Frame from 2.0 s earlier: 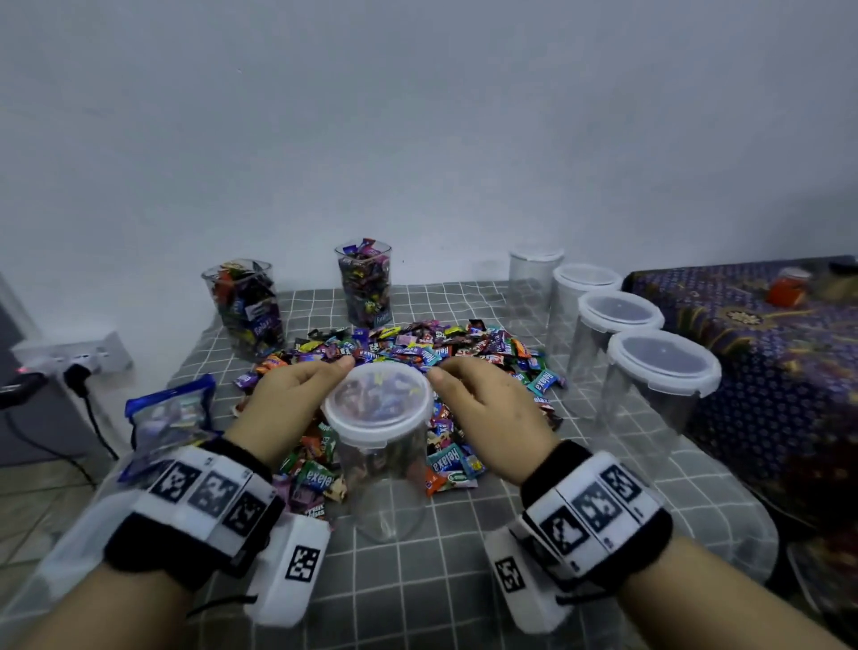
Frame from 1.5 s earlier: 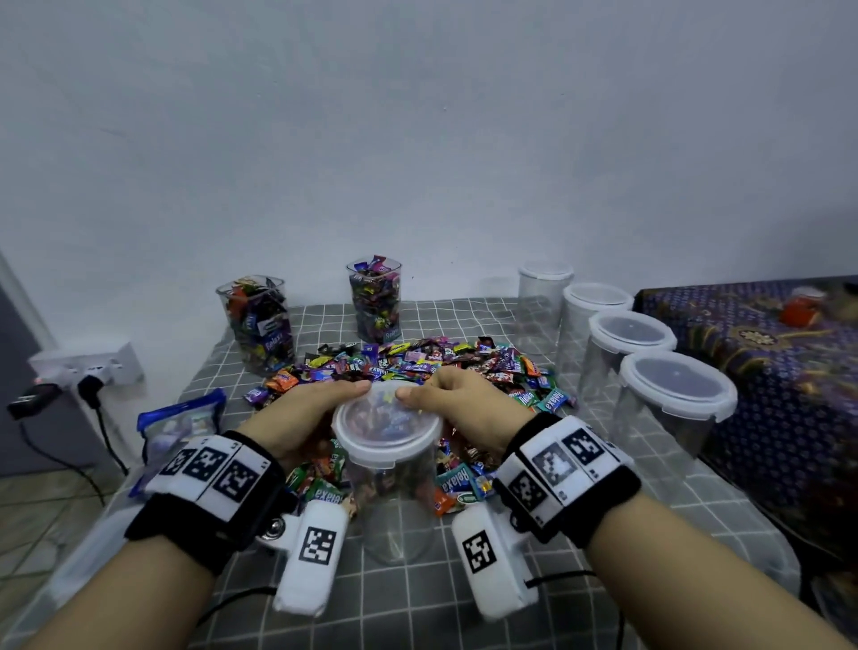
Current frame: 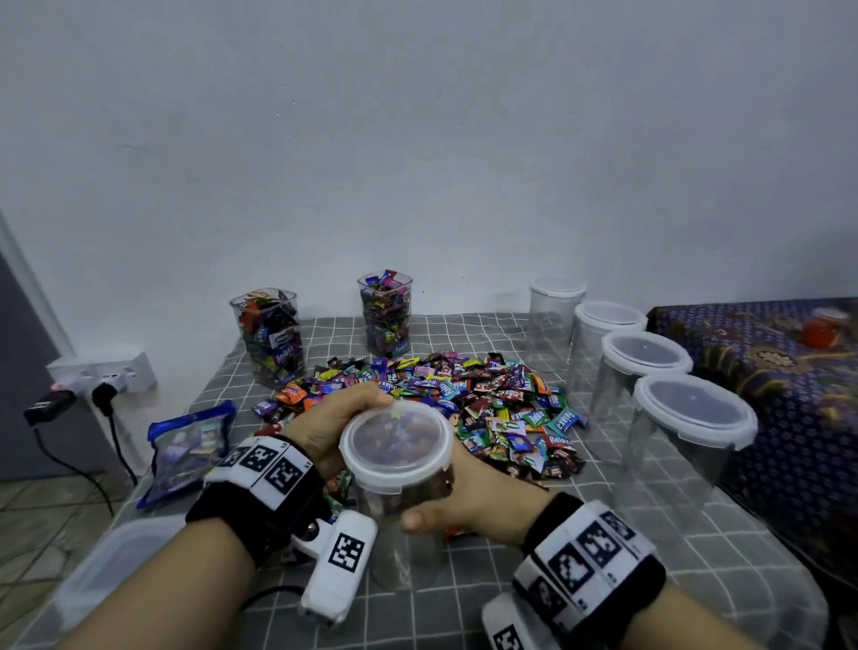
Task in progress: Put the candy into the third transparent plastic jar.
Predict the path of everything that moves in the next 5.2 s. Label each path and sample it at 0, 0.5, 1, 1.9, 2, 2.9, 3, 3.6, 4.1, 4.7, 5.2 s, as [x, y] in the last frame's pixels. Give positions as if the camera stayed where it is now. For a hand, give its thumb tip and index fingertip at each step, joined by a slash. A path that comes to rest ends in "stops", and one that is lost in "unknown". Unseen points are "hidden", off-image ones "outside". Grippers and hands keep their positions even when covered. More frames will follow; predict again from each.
round translucent jar lid: [395, 442] [401, 442] [405, 429] [164, 550] [171, 549] [147, 552] stops
left hand: [401, 409]/[391, 413] [414, 441]/[416, 367] [412, 466]/[426, 397] [196, 572]/[173, 508] [194, 582]/[177, 515] [352, 442]/[324, 396] [360, 442]/[323, 394] [353, 419]/[316, 382] [364, 445]/[359, 410] [341, 415]/[343, 411] [350, 390]/[347, 390]
right hand: [385, 512]/[378, 431] [399, 529]/[398, 430] [401, 532]/[402, 430] [391, 539]/[405, 433] [394, 539]/[407, 433] [467, 430]/[490, 379] [464, 423]/[490, 375] [439, 426]/[459, 382] [428, 446]/[427, 402] [463, 412]/[449, 411] [468, 389]/[459, 387]

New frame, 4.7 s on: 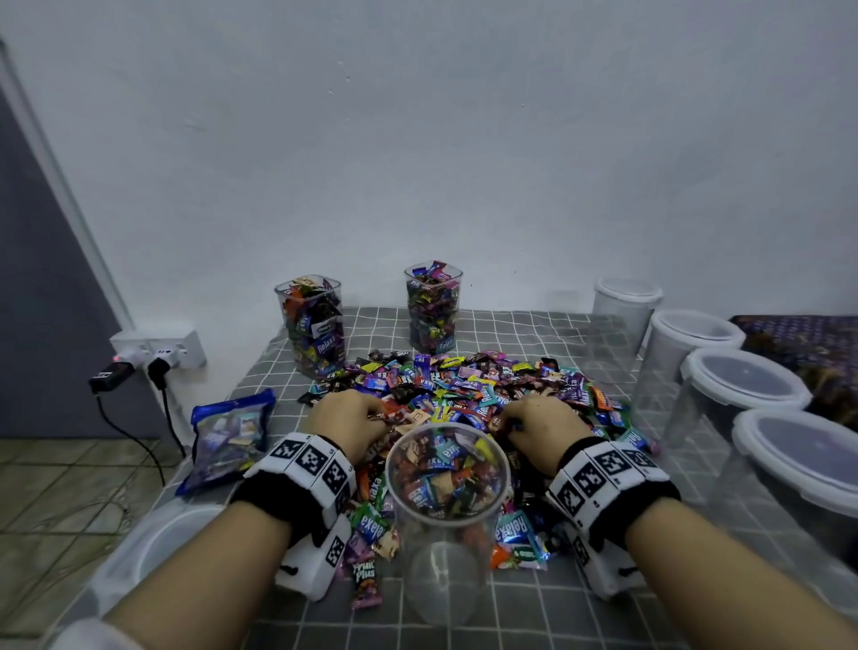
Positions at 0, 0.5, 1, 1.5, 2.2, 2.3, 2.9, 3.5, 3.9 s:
handful of candy with purple and dark wrappers: hidden [530, 393] [494, 356] [451, 442] [451, 581] stops
handful of candy with red and orange wrappers: hidden [380, 390] [375, 408] [380, 405] [405, 393] [421, 400] [443, 463] [449, 530] [449, 530]
left hand: [382, 417]/[383, 411] [393, 395]/[390, 394] [391, 417]/[384, 423] [393, 416]/[379, 424] [417, 411]/[421, 399] [430, 421]/[439, 404] [489, 465]/[481, 430] [418, 482]/[401, 402] [414, 470]/[413, 448]
right hand: [513, 425]/[498, 422] [524, 404]/[515, 401] [497, 378]/[488, 375] [452, 448]/[435, 445] [439, 506]/[458, 379] [451, 540]/[469, 390] [451, 529]/[470, 417] [476, 496]/[485, 399] [442, 490]/[439, 424]

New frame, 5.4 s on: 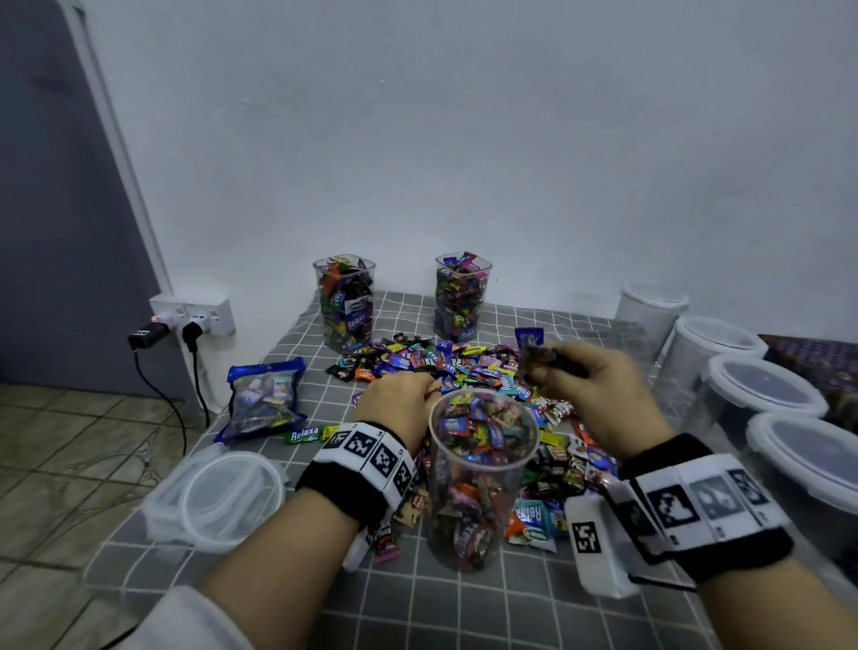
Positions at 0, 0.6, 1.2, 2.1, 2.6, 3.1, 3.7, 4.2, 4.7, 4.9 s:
handful of candy with blue and dark wrappers: [539, 351] [474, 472] hidden hidden hidden hidden hidden hidden hidden hidden
left hand: [445, 383]/[425, 400] [441, 383]/[424, 395] [420, 353]/[421, 365] [495, 398]/[512, 372] [408, 369]/[411, 355] [403, 420]/[371, 416] [459, 451]/[440, 418] [424, 438]/[418, 440] [433, 407]/[430, 414] [436, 403]/[433, 409]
right hand: [531, 373]/[524, 362] [487, 414]/[484, 391] [460, 490]/[493, 393] [464, 490]/[497, 391] [497, 519]/[492, 407] [547, 453]/[595, 430] [506, 485]/[513, 428] [538, 454]/[529, 452] [548, 432]/[541, 433] [551, 419]/[552, 428]

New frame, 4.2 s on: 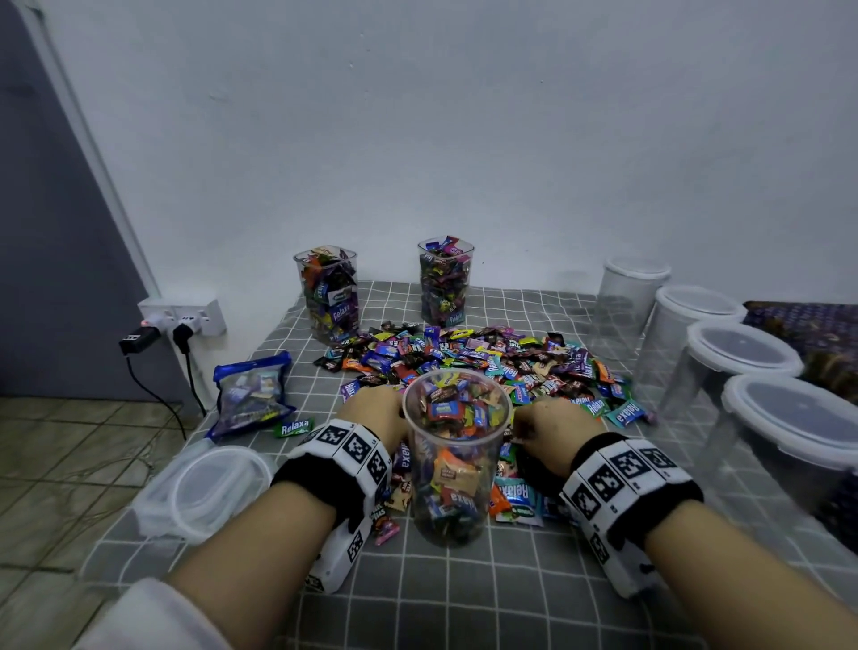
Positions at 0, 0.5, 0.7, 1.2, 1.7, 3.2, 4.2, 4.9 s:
handful of candy with white and purple wrappers: hidden [531, 402] [532, 386] [467, 344] [454, 492] hidden hidden hidden
left hand: [411, 422]/[406, 425] [416, 390]/[415, 398] [419, 386]/[418, 393] [417, 382]/[417, 389] [413, 384]/[417, 387] [460, 365]/[477, 350] [371, 429]/[333, 424] [390, 440]/[395, 430]
right hand: [524, 430]/[516, 430] [532, 408]/[525, 410] [533, 395]/[533, 404] [459, 362]/[455, 366] [452, 385]/[457, 352] [440, 466]/[467, 386] [507, 483]/[538, 422] [520, 473]/[504, 449]

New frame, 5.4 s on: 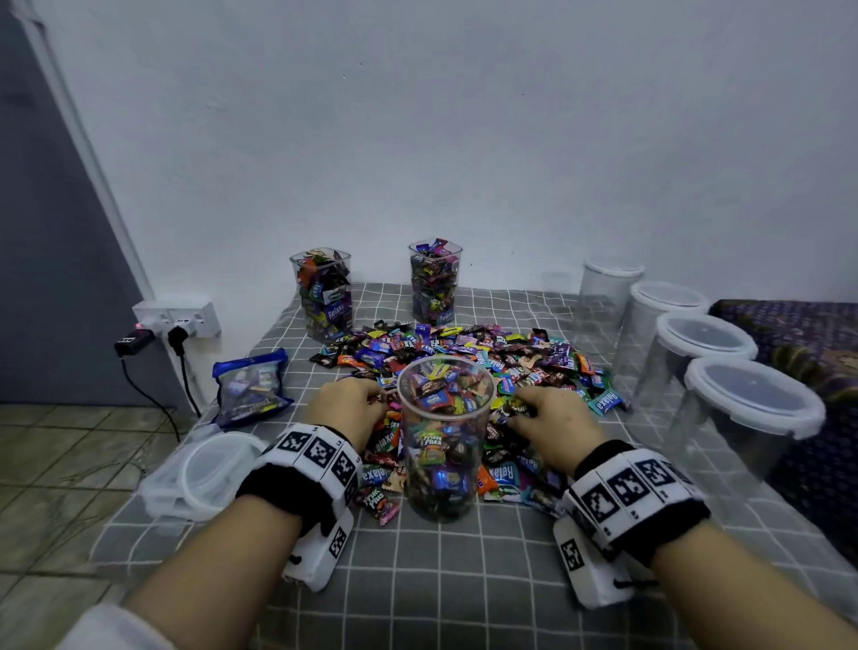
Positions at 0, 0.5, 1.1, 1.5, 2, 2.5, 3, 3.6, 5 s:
handful of candy with yellow and black wrappers: [517, 403] [497, 323] [445, 457] [445, 457] [445, 457] hidden hidden hidden hidden
handful of candy with red and brown wrappers: [379, 395] [376, 391] [379, 388] [381, 387] [377, 340] [442, 338] [443, 380] [442, 443] [442, 443]
left hand: [383, 397]/[384, 394] [379, 387]/[378, 382] [383, 390]/[382, 386] [385, 388]/[385, 385] [378, 337]/[389, 329] [442, 337]/[455, 326] [467, 363]/[483, 346] [399, 331]/[414, 319] [397, 432]/[400, 434]
right hand: [508, 413]/[509, 403] [471, 331]/[464, 319] [431, 367]/[434, 356] [426, 423]/[466, 334] [439, 433]/[457, 371] [438, 433]/[455, 371] [437, 435]/[452, 371] [443, 458]/[455, 371] [491, 471]/[483, 450]

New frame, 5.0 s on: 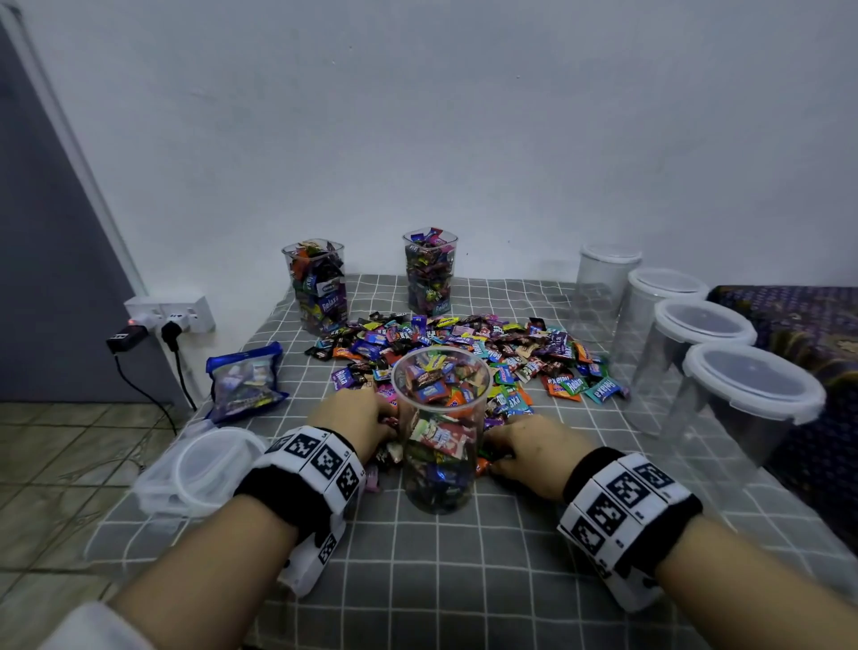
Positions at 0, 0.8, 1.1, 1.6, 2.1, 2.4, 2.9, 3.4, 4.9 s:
handful of candy with green wrapper: hidden hidden [510, 420] [506, 319] [444, 369] [437, 455] stops
handful of mixed wrapped candy: hidden [386, 399] [387, 396] [387, 395] [386, 396] [383, 398] [360, 341] [442, 349] [443, 428]
left hand: [393, 424]/[396, 426] [385, 396]/[395, 385] [386, 393]/[398, 378] [388, 390]/[399, 376] [391, 391]/[402, 377] [389, 396]/[395, 379] [371, 346]/[378, 321] [455, 356]/[460, 336] [392, 448]/[395, 421]
right hand: [488, 461]/[480, 441] [507, 435]/[490, 433] [515, 421]/[499, 423] [509, 325]/[498, 321] [465, 354]/[442, 352] [469, 348]/[456, 333] [431, 435]/[455, 371] [438, 438]/[456, 377] [482, 482]/[466, 400]

